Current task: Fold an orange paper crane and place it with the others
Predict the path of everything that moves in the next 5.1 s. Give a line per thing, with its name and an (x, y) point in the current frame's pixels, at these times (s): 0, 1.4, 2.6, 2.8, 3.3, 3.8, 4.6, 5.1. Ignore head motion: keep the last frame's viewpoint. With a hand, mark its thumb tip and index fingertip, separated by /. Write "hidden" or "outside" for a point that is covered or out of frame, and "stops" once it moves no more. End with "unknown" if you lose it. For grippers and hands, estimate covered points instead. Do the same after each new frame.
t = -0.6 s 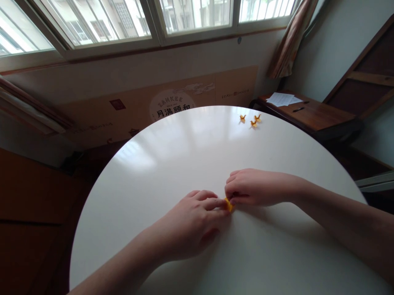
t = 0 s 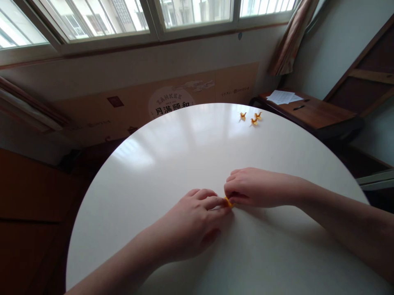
left hand: (219, 231)/(235, 214) (220, 228)/(230, 226) (225, 235)/(237, 215) (225, 235)/(236, 217) (222, 234)/(235, 225) (224, 231)/(233, 224) (225, 228)/(236, 217) (224, 227)/(229, 227)

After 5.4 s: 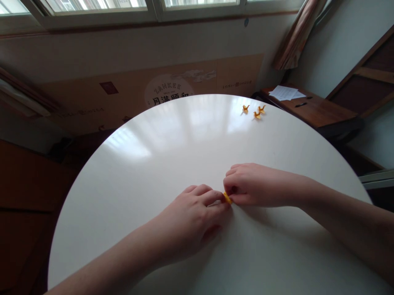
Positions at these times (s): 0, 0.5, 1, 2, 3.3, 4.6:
orange paper being folded: (227, 198) (228, 196) (228, 196) (226, 195) (221, 195) (221, 189)
left hand: (221, 226)/(233, 213) (219, 227)/(233, 215) (219, 227)/(233, 218) (219, 232)/(234, 217) (210, 211)/(219, 207) (213, 208)/(220, 210)
right hand: (233, 198)/(235, 202) (231, 196)/(235, 191) (236, 195)/(235, 191) (232, 191)/(238, 190) (230, 206)/(234, 200) (227, 193)/(228, 192)

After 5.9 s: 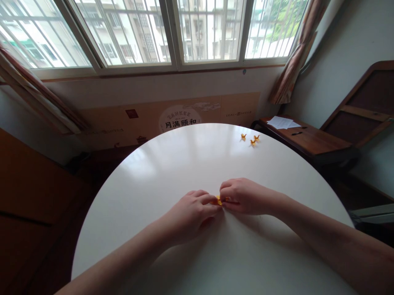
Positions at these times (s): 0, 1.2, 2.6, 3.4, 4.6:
left hand: (214, 217)/(224, 214) (211, 219)/(218, 221) (213, 214)/(223, 210) (217, 226)/(228, 217) (219, 226)/(229, 217)

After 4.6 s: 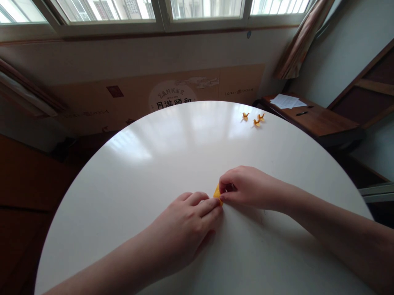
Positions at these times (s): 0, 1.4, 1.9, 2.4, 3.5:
left hand: (215, 228)/(227, 215) (211, 224)/(217, 216) (209, 220)/(217, 213) (207, 221)/(215, 221) (213, 213)/(218, 215)

